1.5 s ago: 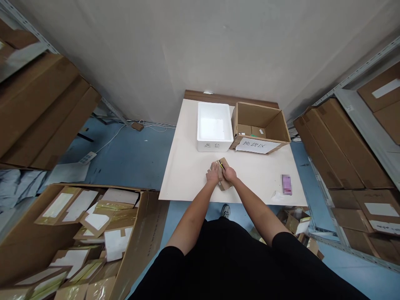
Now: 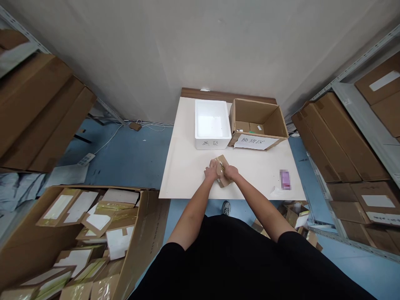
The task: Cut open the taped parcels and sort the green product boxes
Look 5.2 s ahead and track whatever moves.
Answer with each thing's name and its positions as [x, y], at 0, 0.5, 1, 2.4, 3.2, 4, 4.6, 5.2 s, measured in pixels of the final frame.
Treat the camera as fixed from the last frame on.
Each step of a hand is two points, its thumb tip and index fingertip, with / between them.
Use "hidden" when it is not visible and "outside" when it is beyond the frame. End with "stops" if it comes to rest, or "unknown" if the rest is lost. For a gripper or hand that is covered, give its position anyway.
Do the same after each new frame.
yellow and black utility knife: [222, 167] [225, 170] [226, 172] [243, 183] [243, 179] [244, 183] [237, 175] [237, 168]
left hand: [221, 178]/[217, 161] [222, 178]/[217, 161] [221, 178]/[217, 161] [220, 177]/[216, 160] [227, 189]/[230, 173] [227, 190]/[229, 174] [223, 172]/[217, 164] [220, 178]/[226, 169]
right hand: [223, 175]/[223, 166] [226, 177]/[225, 169] [227, 179]/[225, 170] [240, 182]/[241, 175] [243, 174]/[242, 170] [243, 180]/[240, 175] [231, 175]/[239, 170] [230, 170]/[237, 163]

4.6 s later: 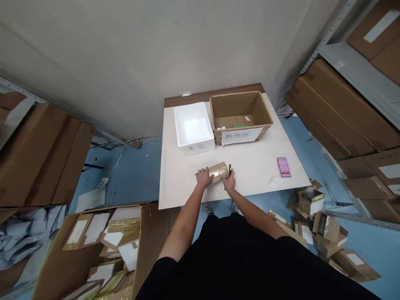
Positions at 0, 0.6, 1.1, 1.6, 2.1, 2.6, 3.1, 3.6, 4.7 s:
small taped cardboard parcel: [216, 173] [211, 171] [213, 172] [215, 170] [215, 170] [220, 172] [217, 174] [208, 171] [203, 173]
yellow and black utility knife: [229, 173] [228, 167] [229, 163] [235, 171] [240, 175] [235, 170] [231, 173] [219, 176] [200, 165]
left hand: [212, 174]/[206, 167] [211, 181]/[216, 170] [224, 181]/[218, 171] [218, 177]/[219, 167] [219, 179]/[220, 167] [219, 175]/[211, 166] [213, 179]/[210, 173] [206, 178]/[202, 171] [203, 177]/[197, 165]
right hand: [222, 176]/[231, 168] [220, 170]/[227, 161] [225, 169]/[230, 159] [233, 168]/[231, 165] [237, 174]/[235, 169] [228, 170]/[234, 166] [225, 168]/[227, 170] [215, 171]/[217, 174] [198, 168]/[198, 161]

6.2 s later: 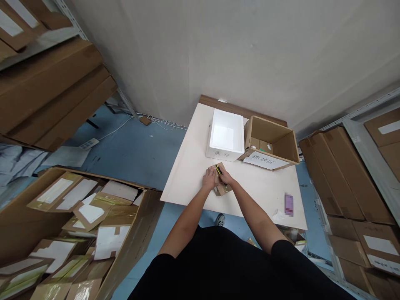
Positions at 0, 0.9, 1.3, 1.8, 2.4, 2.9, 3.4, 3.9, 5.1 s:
small taped cardboard parcel: [220, 180] [220, 180] [220, 180] [220, 180] [220, 179] [219, 178] [220, 178] [222, 178] [231, 182]
yellow and black utility knife: [219, 171] [221, 175] [220, 171] [220, 171] [220, 173] [221, 177] [227, 184] [239, 202] [251, 193]
left hand: [219, 185]/[216, 169] [219, 184]/[216, 169] [220, 184]/[216, 169] [220, 185]/[217, 169] [220, 185]/[217, 169] [219, 185]/[217, 169] [220, 184]/[216, 169] [220, 183]/[215, 168] [231, 197]/[235, 182]
right hand: [217, 174]/[218, 165] [221, 176]/[221, 168] [220, 175]/[221, 166] [220, 177]/[218, 166] [218, 180]/[218, 168] [222, 183]/[221, 172] [229, 192]/[225, 182] [241, 208]/[233, 197] [252, 188]/[249, 186]

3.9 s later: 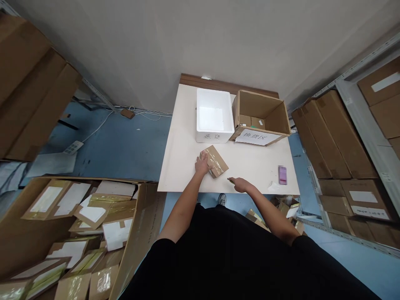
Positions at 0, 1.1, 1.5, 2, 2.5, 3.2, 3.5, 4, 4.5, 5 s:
small taped cardboard parcel: [214, 162] [224, 163] [223, 163] [224, 163] [228, 164] [230, 169] stops
yellow and black utility knife: [233, 181] [245, 171] [244, 173] [245, 177] [242, 169] [243, 172] [248, 166] [249, 173] [249, 177] [256, 180]
left hand: [213, 166]/[207, 153] [225, 178]/[228, 163] [225, 178]/[226, 163] [225, 177]/[226, 164] [225, 166]/[222, 155] [223, 177]/[232, 166] [232, 177]/[229, 163] [235, 174]/[228, 164] stops
right hand: [235, 186]/[227, 177] [244, 166]/[242, 164] [243, 169]/[241, 167] [244, 176]/[242, 173] [233, 168]/[240, 163] [237, 172]/[243, 165] [240, 169]/[248, 162] [249, 172]/[247, 166] [248, 177]/[246, 170] [256, 179]/[255, 178]

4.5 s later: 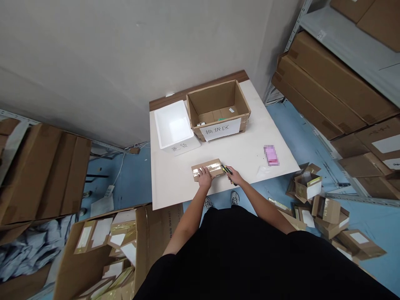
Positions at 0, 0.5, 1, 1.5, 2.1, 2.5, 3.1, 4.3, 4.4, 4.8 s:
small taped cardboard parcel: [208, 170] [206, 170] [212, 168] [200, 171] [201, 170] [201, 171] [202, 172] [194, 171] [187, 174] [181, 174]
yellow and black utility knife: [228, 172] [242, 172] [244, 169] stops
green product box: hidden hidden hidden hidden hidden [196, 172] [196, 172] [196, 172] [196, 172] [174, 174]
left hand: [215, 174]/[206, 167] [214, 173]/[205, 166] [208, 171]/[203, 162] [196, 178]/[189, 176] [194, 178]/[190, 171] [189, 177]/[191, 173] [188, 180]/[186, 170] [188, 186]/[191, 185] [182, 188]/[185, 187] [178, 194]/[180, 190]
right hand: [226, 173]/[225, 167] [241, 171]/[242, 170] [218, 172]/[224, 166] [200, 165]/[209, 154] [198, 168]/[202, 162] [199, 171]/[206, 160] [205, 168]/[205, 168] [191, 164]/[185, 157] [184, 166]/[178, 160] [174, 181]/[172, 178]

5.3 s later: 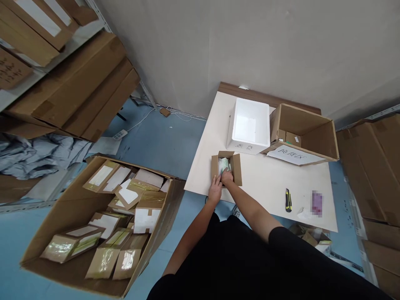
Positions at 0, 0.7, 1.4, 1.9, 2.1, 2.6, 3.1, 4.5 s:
green product box: [224, 166] [223, 165] [227, 162] [237, 164] [251, 172] [265, 186] [259, 178] [266, 181]
left hand: [221, 187]/[224, 184] [218, 187]/[221, 185] [216, 186]/[219, 182] [215, 186]/[219, 181] [227, 180]/[231, 170] [266, 194]/[270, 182] [265, 186]/[258, 175] [270, 192]/[267, 169]
right hand: [221, 176]/[227, 168] [218, 178]/[226, 162] [224, 171]/[232, 159] [239, 170]/[243, 158] [255, 177]/[259, 163] [267, 182]/[268, 175] [268, 180]/[268, 175] [322, 172]/[327, 168]

